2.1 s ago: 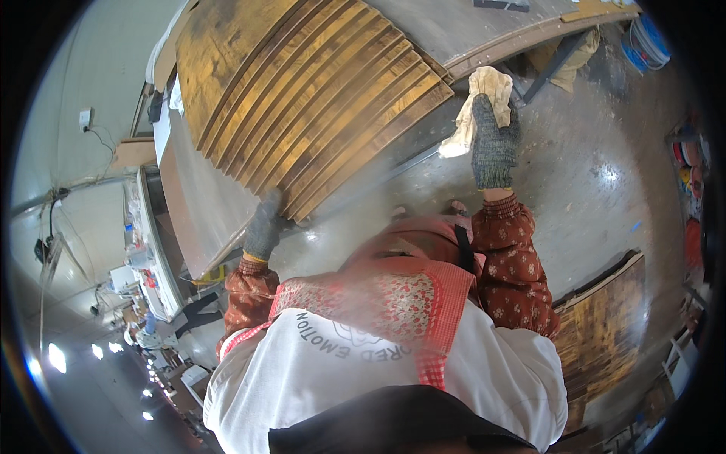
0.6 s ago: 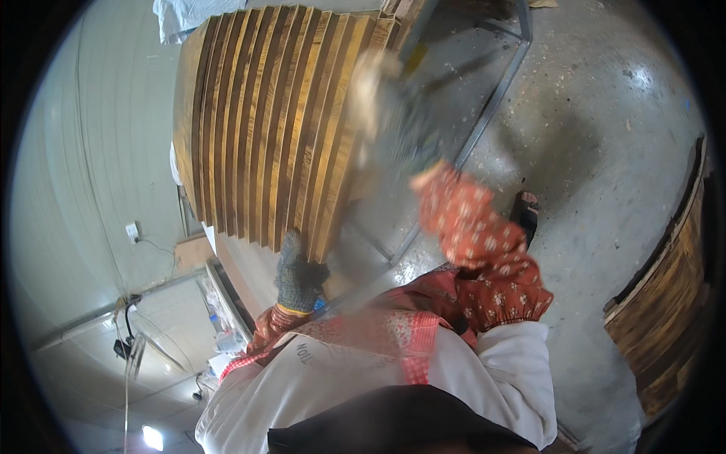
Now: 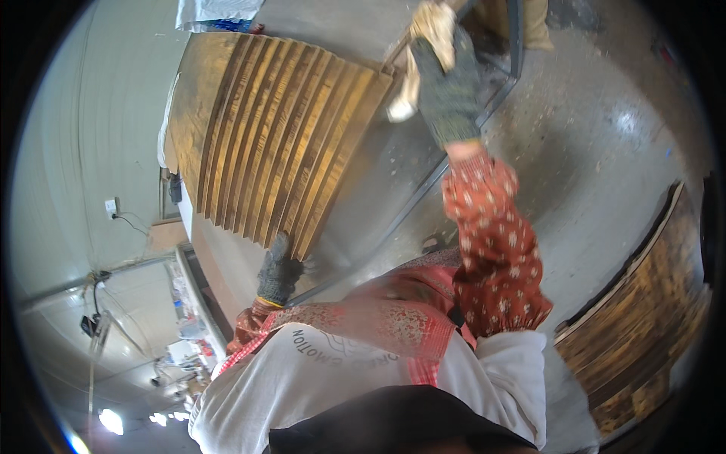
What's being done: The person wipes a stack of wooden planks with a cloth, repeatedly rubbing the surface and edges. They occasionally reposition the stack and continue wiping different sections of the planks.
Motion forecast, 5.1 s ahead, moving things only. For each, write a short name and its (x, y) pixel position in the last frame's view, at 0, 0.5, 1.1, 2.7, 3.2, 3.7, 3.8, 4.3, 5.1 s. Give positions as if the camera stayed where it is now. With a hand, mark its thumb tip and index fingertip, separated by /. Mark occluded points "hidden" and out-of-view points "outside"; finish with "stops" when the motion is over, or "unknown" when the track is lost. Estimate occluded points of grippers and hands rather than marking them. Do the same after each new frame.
cream wiping cloth: (427, 41) (440, 80) (333, 47) (393, 115) (416, 122) (420, 127) (403, 143) (359, 143) (340, 199)
clear plastic bottle with white cap: hidden outside outside (411, 22) (415, 42) (420, 62) (403, 59) (189, 52) (152, 74)
left hand: (292, 250)/(290, 236) (312, 199)/(315, 185) (294, 45)/(291, 32) (389, 131)/(369, 144) (425, 118)/(381, 127) (409, 147)/(384, 139) (401, 165)/(372, 163) (365, 127)/(351, 153) (350, 168)/(345, 203)
right hand: (411, 60)/(430, 38) (441, 82)/(430, 56) (356, 26)/(323, 5) (436, 12)/(390, 58) (431, 33)/(404, 71) (443, 42)/(391, 76) (420, 43)/(373, 69) (184, 67)/(165, 69) (146, 86)/(149, 95)

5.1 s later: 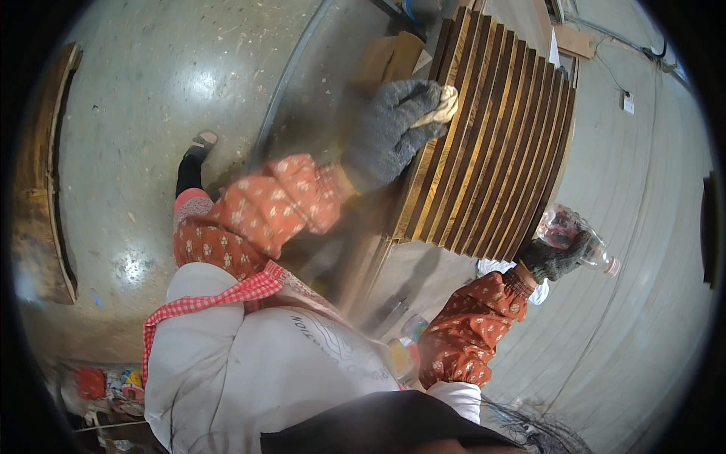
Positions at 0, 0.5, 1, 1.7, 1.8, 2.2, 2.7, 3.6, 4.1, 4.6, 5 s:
cream wiping cloth: (441, 107) (449, 102) (461, 83) (457, 151) (471, 96) (422, 196) (433, 117) (439, 115) (423, 160) (340, 184) (348, 182)
clear plastic bottle with white cap: (576, 238) (575, 238) (576, 239) (573, 241) (573, 241) (575, 239) (574, 240) (574, 239) (574, 234) (562, 248) (425, 253)
left hand: (432, 139)/(436, 104) (440, 132)/(444, 104) (446, 106)/(457, 86) (451, 153)/(472, 133) (465, 114)/(477, 95) (415, 214)/(425, 183) (424, 156)/(433, 116) (431, 139)/(440, 123) (417, 182)/(428, 163) (326, 152)/(351, 141) (356, 165)/(371, 140)
right hand: (583, 234)/(581, 222) (583, 236)/(581, 224) (590, 242)/(585, 226) (591, 248)/(584, 225) (591, 249)/(584, 226) (590, 246)/(586, 225) (589, 248)/(585, 224) (585, 243)/(579, 220) (586, 238)/(579, 214) (570, 251)/(575, 218) (420, 275)/(415, 221)

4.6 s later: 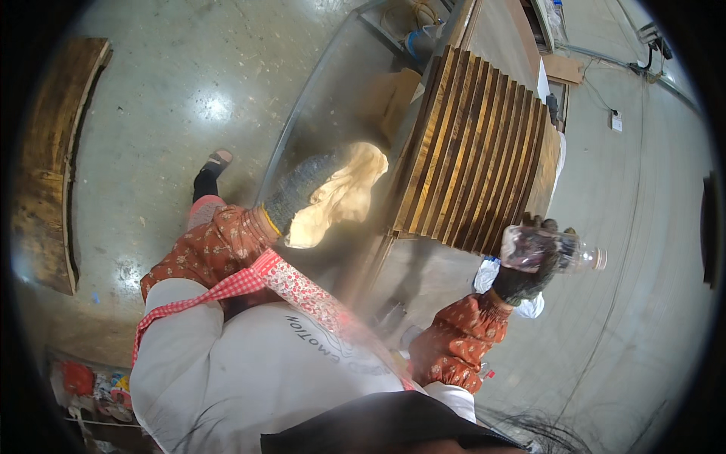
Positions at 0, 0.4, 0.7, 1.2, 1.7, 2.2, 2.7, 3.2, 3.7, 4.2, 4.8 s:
cream wiping cloth: (343, 193) (349, 187) (347, 186) (378, 196) (417, 179) (407, 176) (427, 129) (403, 183) (400, 196) (410, 189) (403, 223)
clear plastic bottle with white cap: (547, 250) (415, 251) (370, 251) (383, 255) (523, 243) (559, 251) stops
left hand: (332, 164)/(354, 157) (357, 172)/(370, 153) (355, 177)/(374, 166) (381, 194)/(397, 179) (418, 192)/(431, 165) (407, 185)/(418, 158) (410, 136)/(418, 115) (409, 192)/(416, 173) (411, 195)/(425, 181) (406, 201)/(417, 199) (391, 241)/(411, 220)
right hand: (553, 250)/(558, 222) (410, 268)/(406, 224) (363, 272)/(364, 223) (376, 266)/(381, 224) (520, 257)/(535, 222) (571, 256)/(564, 234) (574, 255)/(564, 236) stops

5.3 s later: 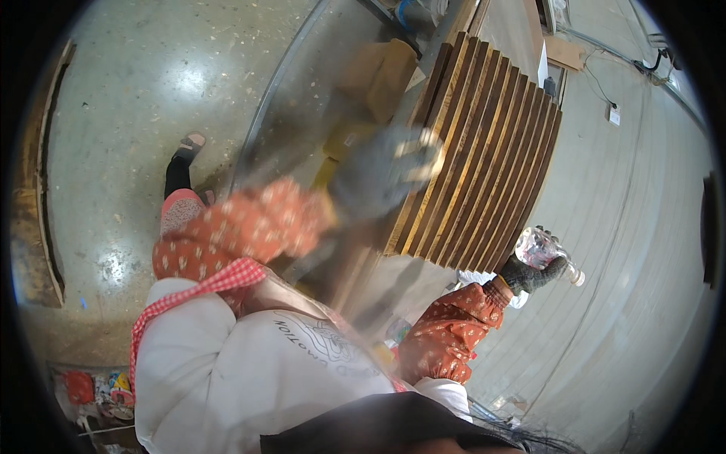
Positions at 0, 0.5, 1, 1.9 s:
cream wiping cloth: (427, 155) (426, 158) (373, 220) (346, 171)
clear plastic bottle with white cap: (546, 254) (546, 254) (549, 247) (384, 257)
left hand: (425, 166)/(448, 151) (426, 168)/(444, 149) (376, 250)/(397, 217) (354, 154)/(368, 134)
right hand: (564, 263)/(558, 245) (562, 263)/(557, 244) (560, 250)/(561, 239) (382, 278)/(370, 242)

